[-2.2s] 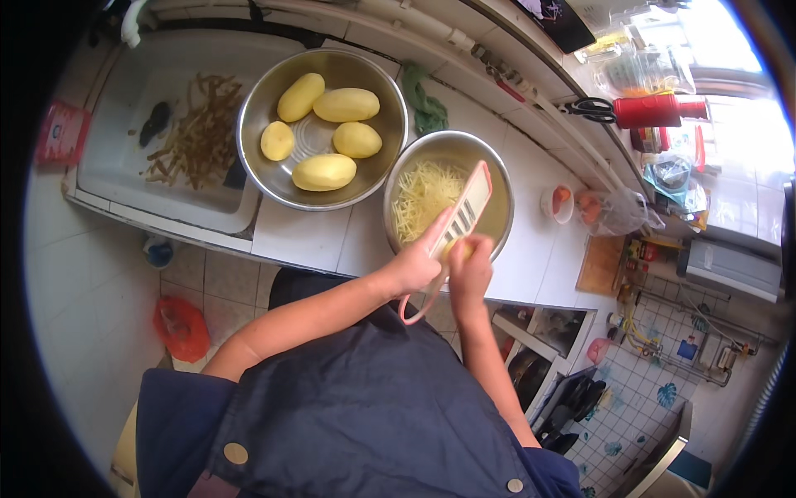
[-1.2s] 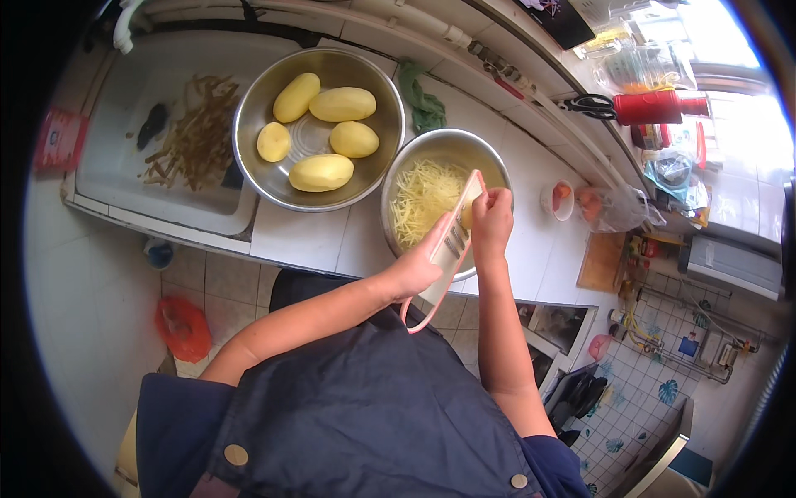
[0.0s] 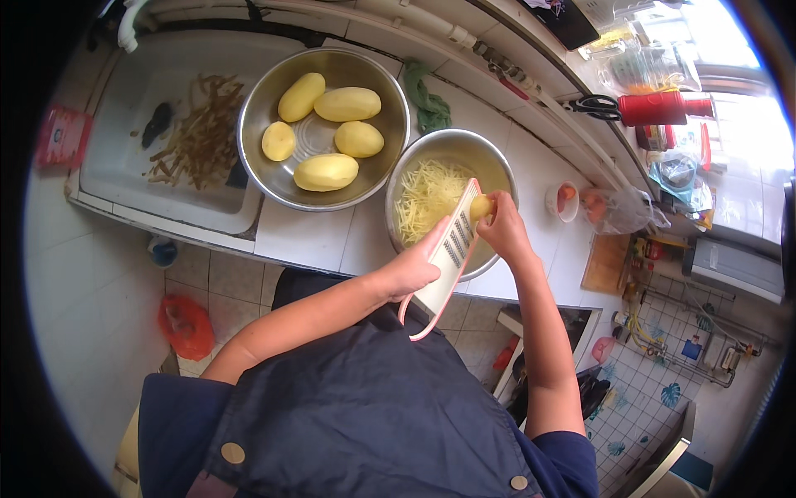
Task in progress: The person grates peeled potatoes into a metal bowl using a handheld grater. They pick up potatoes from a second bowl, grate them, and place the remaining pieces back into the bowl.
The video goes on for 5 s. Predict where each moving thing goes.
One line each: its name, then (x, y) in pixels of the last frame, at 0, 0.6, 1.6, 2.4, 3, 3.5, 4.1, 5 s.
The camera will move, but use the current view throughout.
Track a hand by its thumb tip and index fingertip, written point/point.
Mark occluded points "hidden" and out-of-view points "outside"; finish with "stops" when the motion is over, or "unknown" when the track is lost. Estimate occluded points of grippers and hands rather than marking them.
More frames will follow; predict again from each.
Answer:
white grater with pink rim: (449, 249) (454, 242) (454, 229) (457, 233) (455, 222) (456, 252) (457, 236) (457, 219)
small peeled potato piece: (481, 208) (472, 233) (454, 251) (474, 218) (453, 242) (484, 207) (487, 197) (476, 211)
left hand: (435, 276)/(455, 221) (435, 273)/(456, 215) (437, 262)/(453, 205) (438, 261)/(456, 203) (435, 258)/(450, 199) (440, 278)/(461, 219) (439, 267)/(456, 212) (439, 255)/(448, 195)
right hand: (483, 216)/(492, 197) (471, 248)/(483, 224) (460, 260)/(468, 234) (473, 228)/(483, 208) (452, 255)/(463, 231) (483, 219)/(492, 202) (483, 201)/(494, 191) (472, 219)/(481, 220)

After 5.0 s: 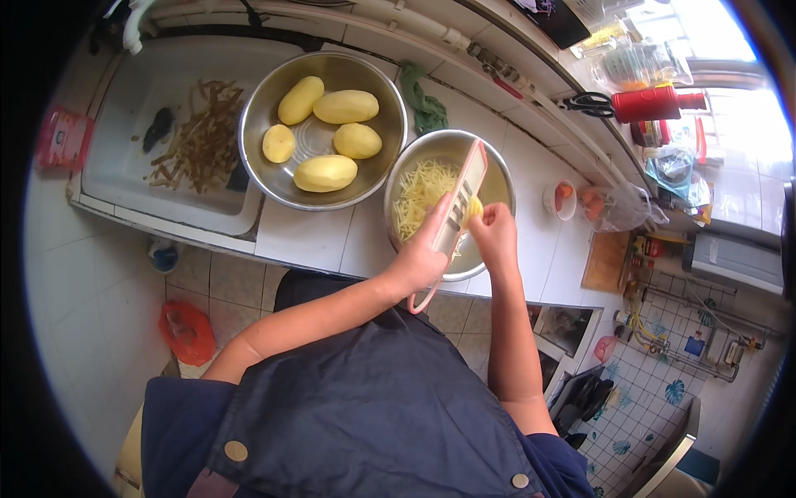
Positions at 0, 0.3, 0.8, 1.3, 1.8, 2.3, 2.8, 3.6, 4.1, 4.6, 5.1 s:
white grater with pink rim: (455, 217) (455, 214) (463, 233) (466, 240) (472, 244) (464, 235) (471, 241) (464, 229) (471, 238) (473, 236) (460, 224)
small peeled potato piece: (474, 209) (455, 231) (502, 183) (503, 196) (512, 201) (485, 218) (491, 220) (485, 228) (509, 202) (487, 223) (462, 247)
left hand: (438, 253)/(446, 193) (439, 255)/(451, 197) (443, 267)/(459, 211) (447, 271)/(465, 215) (447, 283)/(472, 225) (449, 274)/(466, 215) (450, 280)/(475, 223) (448, 273)/(466, 213) (450, 279)/(470, 220) (453, 281)/(475, 222) (450, 265)/(454, 206)
right hand: (470, 218)/(479, 219) (454, 236)/(463, 238) (494, 192)/(499, 197) (499, 204)/(501, 210) (508, 208)/(506, 211) (487, 224)/(487, 226) (495, 221)/(495, 226) (489, 228)/(489, 234) (508, 207)/(505, 214) (491, 215)/(492, 222) (469, 241)/(468, 245)

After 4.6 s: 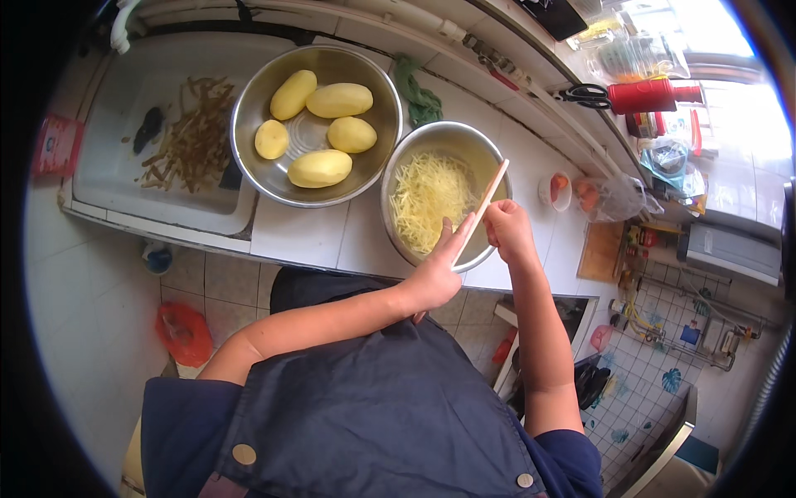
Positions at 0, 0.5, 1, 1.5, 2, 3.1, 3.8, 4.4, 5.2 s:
white grater with pink rim: (471, 230) (458, 218) (464, 214) (474, 228) (458, 211) (463, 212) (459, 223) (462, 240) (454, 249)
small peeled potato piece: (484, 217) (460, 241) (455, 238) (453, 238) (451, 239) hidden (460, 223) (461, 237) (478, 221)
left hand: (452, 275)/(473, 216) (449, 260)/(451, 200) (445, 264)/(456, 202) (449, 279)/(473, 219) (446, 260)/(450, 196) (444, 263)/(458, 200) (443, 262)/(452, 201) (440, 271)/(463, 213) (435, 272)/(466, 218)
right hand: (488, 209)/(489, 215) (467, 235)/(466, 239) (459, 241)/(459, 243) (504, 190)/(503, 194) (457, 235)/(456, 240) (464, 221)/(465, 223) (466, 228)/(470, 223) (469, 243)/(475, 239) (472, 245)/(472, 239)

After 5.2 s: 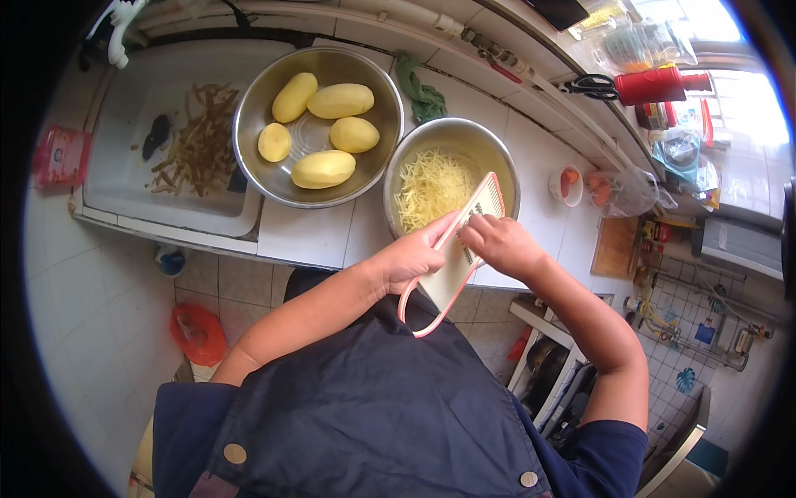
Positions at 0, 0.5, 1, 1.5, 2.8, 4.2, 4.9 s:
white grater with pink rim: (458, 247) (457, 234) (454, 228) (458, 219) (475, 210) (480, 215) (452, 213)
small peeled potato piece: (483, 217) (494, 207) (510, 208) (475, 221) hidden hidden hidden
left hand: (438, 270)/(470, 215) (434, 264)/(462, 206) (431, 256)/(454, 198) (432, 256)/(452, 192) (445, 269)/(473, 207) (445, 271)/(473, 210) (435, 244)/(449, 185)
right hand: (478, 242)/(478, 236) (499, 209)/(499, 209) (512, 208)/(505, 200) (476, 223)/(476, 224) (475, 221)/(479, 226) (500, 202)/(501, 204) (485, 200)/(480, 195)

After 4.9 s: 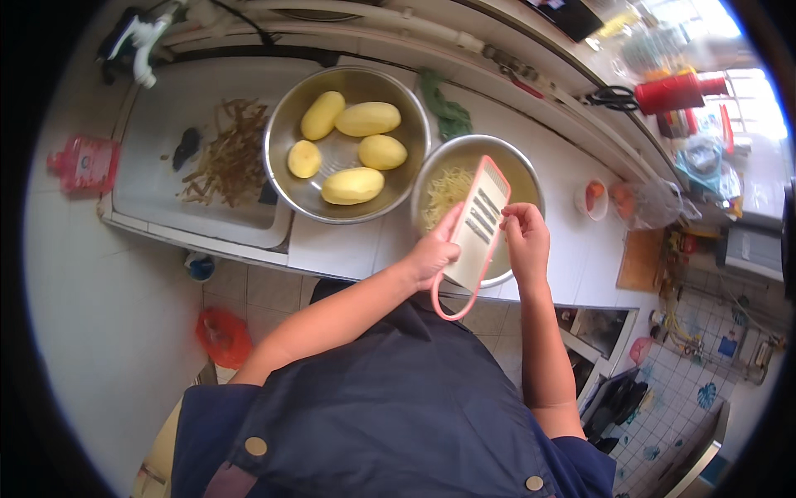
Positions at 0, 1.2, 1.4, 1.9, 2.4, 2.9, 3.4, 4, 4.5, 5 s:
white grater with pink rim: (476, 229) (473, 216) (468, 220) (474, 215) (475, 207) (461, 235) (490, 211) (486, 220) (487, 230) (486, 220)
short peeled potato with cut end: (303, 158) (389, 181) (375, 217) (300, 154) stops
long peeled potato: (368, 120) (368, 120) (368, 120) (368, 120) (363, 123) (438, 130) (502, 272) (521, 271) (518, 273) (493, 224)
left hand: (459, 260)/(474, 202) (450, 253)/(464, 221) (449, 243)/(470, 197) (449, 237)/(478, 195) (469, 214)/(482, 210) (453, 239)/(471, 196) (467, 254)/(484, 193) (469, 260)/(473, 200) (463, 273)/(472, 210) (462, 268)/(475, 205)
right hand: (508, 216)/(503, 212) (448, 190)/(438, 167) (468, 192)/(468, 176) (342, 189)/(346, 153) (378, 138)/(376, 103) (453, 136)/(437, 119) (492, 285)/(519, 241) (517, 280)/(537, 238) (512, 280)/(531, 237) (489, 237)/(508, 204)

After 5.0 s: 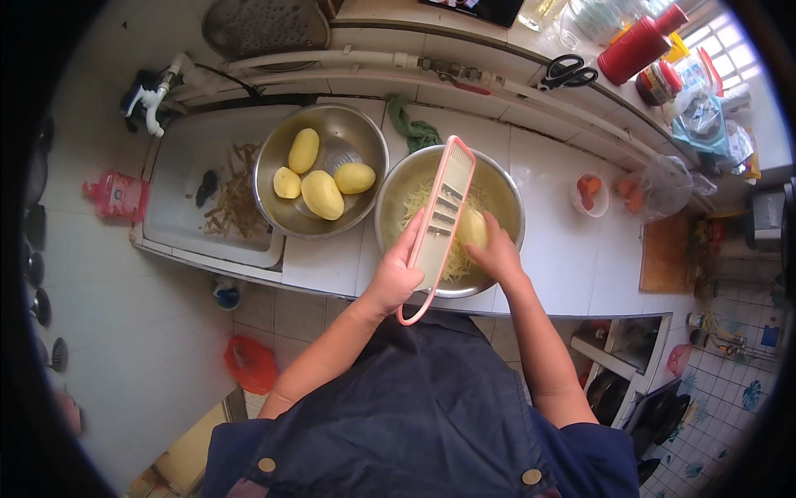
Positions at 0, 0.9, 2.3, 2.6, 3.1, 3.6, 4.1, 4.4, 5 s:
white grater with pink rim: (440, 222) (438, 218) (425, 223) (433, 224) (427, 212) (417, 203) stops
long peeled potato: (471, 233) (476, 238) (501, 224) (497, 229) (478, 224) (472, 232) (468, 233) (467, 240) (457, 246)
left hand: (420, 272)/(427, 208) (417, 270)/(425, 202) (403, 263)/(421, 204) (416, 265)/(428, 203) (412, 253)/(419, 194) (401, 244)/(407, 187) stops
right hand: (471, 247)/(490, 212) (475, 217)/(477, 205) (527, 225)/(497, 214) (515, 238)/(497, 220) (508, 227)/(480, 217) (474, 235)/(485, 221) (475, 213)/(492, 215) (495, 211)/(501, 214) (457, 239)/(474, 221)

